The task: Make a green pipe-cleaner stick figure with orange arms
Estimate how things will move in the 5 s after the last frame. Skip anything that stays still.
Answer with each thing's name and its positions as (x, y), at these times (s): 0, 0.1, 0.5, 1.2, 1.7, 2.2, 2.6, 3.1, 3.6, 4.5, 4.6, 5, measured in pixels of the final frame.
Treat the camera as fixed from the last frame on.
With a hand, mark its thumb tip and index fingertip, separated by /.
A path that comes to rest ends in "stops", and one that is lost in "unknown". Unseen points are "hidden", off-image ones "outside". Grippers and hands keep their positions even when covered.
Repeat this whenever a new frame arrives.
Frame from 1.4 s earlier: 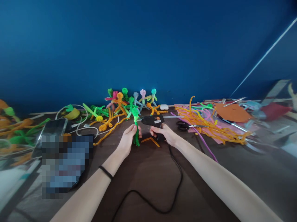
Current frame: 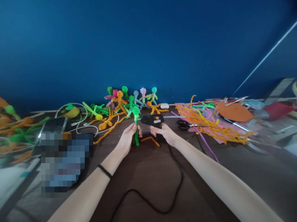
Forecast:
green pipe-cleaner figure: (136, 125) (136, 125) (136, 125) (136, 124) (135, 124) (134, 124) (135, 124) (140, 125) (140, 125) (142, 125) stops
short orange pipe cleaner: (151, 138) (151, 138) (151, 138) (151, 138) (151, 138) (150, 137) (148, 119) (140, 125) (140, 124) (142, 124) stops
black hot glue gun: (155, 122) (155, 122) (155, 122) (160, 116) (157, 124) (158, 125) (158, 125) hidden hidden hidden hidden hidden
left hand: (138, 125)/(139, 130) (138, 125)/(139, 130) (138, 125)/(139, 129) (138, 125)/(138, 130) (137, 124)/(138, 130) (136, 124)/(137, 129) (138, 123)/(139, 128) (142, 126)/(143, 131) (143, 126)/(144, 132) (144, 126)/(145, 132) (144, 126)/(145, 132) (146, 128)/(147, 134)
right hand: (150, 127)/(157, 134) (150, 127)/(157, 134) (150, 127)/(157, 135) (155, 120)/(155, 127) (155, 125)/(164, 129) (158, 140)/(157, 141) (152, 127)/(152, 128) (147, 129)/(145, 129) (149, 127)/(146, 128) (150, 126)/(148, 128) (150, 126)/(148, 128) (147, 126)/(149, 129)

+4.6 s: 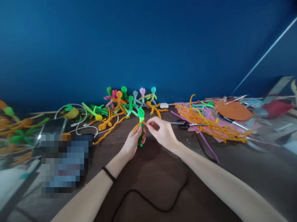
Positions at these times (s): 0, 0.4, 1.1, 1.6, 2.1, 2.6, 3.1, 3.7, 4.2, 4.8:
right hand: (149, 126)/(147, 127) (146, 126)/(148, 129) (148, 126)/(149, 128) (147, 125)/(148, 127) (147, 125)/(148, 126) (146, 128)/(150, 126) (146, 126)/(152, 126) (146, 126)/(149, 129) (148, 125)/(150, 128) (148, 125)/(147, 121)

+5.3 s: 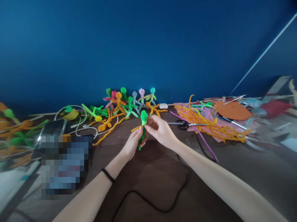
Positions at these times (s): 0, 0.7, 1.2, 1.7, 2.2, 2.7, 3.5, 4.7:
right hand: (146, 127)/(145, 123) (146, 127)/(145, 125) (145, 127)/(143, 124) (145, 128)/(144, 126) (145, 129)/(145, 127) (146, 128)/(146, 128) stops

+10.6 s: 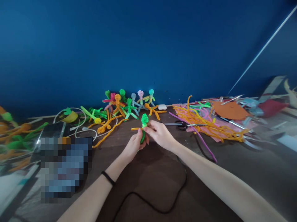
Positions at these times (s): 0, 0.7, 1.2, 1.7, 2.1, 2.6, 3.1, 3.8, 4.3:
green pipe-cleaner figure: (144, 131) (146, 129) (147, 128) (150, 126) (149, 126) (148, 127) (150, 128) (151, 126) (147, 125)
short orange pipe cleaner: (142, 129) (144, 126) (145, 125) (147, 123) (147, 123) (148, 123) (149, 124) (149, 123) (147, 121)
left hand: (141, 127)/(148, 144) (145, 129)/(147, 139) (147, 132)/(148, 141) (150, 136)/(154, 142) (150, 134)/(150, 143) (150, 133)/(148, 143) (148, 132)/(149, 145) (151, 138)/(149, 143) (148, 134)/(147, 141)
right hand: (143, 127)/(146, 131) (145, 125)/(148, 129) (146, 123)/(148, 127) (148, 121)/(150, 125) (148, 121)/(151, 125) (150, 118)/(151, 126) (149, 120)/(149, 120) (150, 118)/(151, 119) (144, 130)/(145, 129)

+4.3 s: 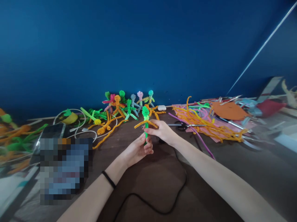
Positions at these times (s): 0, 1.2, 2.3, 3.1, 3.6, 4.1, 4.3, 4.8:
green pipe-cleaner figure: (147, 126) (149, 126) (148, 131) (149, 128) (146, 129) (139, 125) stops
short orange pipe cleaner: (146, 121) (149, 123) (146, 126) (146, 125) (145, 127) (139, 126) stops
black hot glue gun: (160, 130) (160, 130) (160, 130) (160, 130) (160, 130) (160, 130) (158, 129) (154, 126)
left hand: (148, 135)/(147, 142) (149, 134)/(148, 142) (149, 134)/(153, 137) (152, 134)/(150, 143) (150, 133)/(151, 139) (143, 130)/(142, 138) stops
right hand: (144, 131)/(145, 129) (145, 125)/(148, 128) (145, 125)/(149, 130) (146, 124)/(148, 128) (144, 127)/(147, 132) (155, 116)/(154, 122) (155, 124)/(162, 128) (154, 126)/(160, 126)

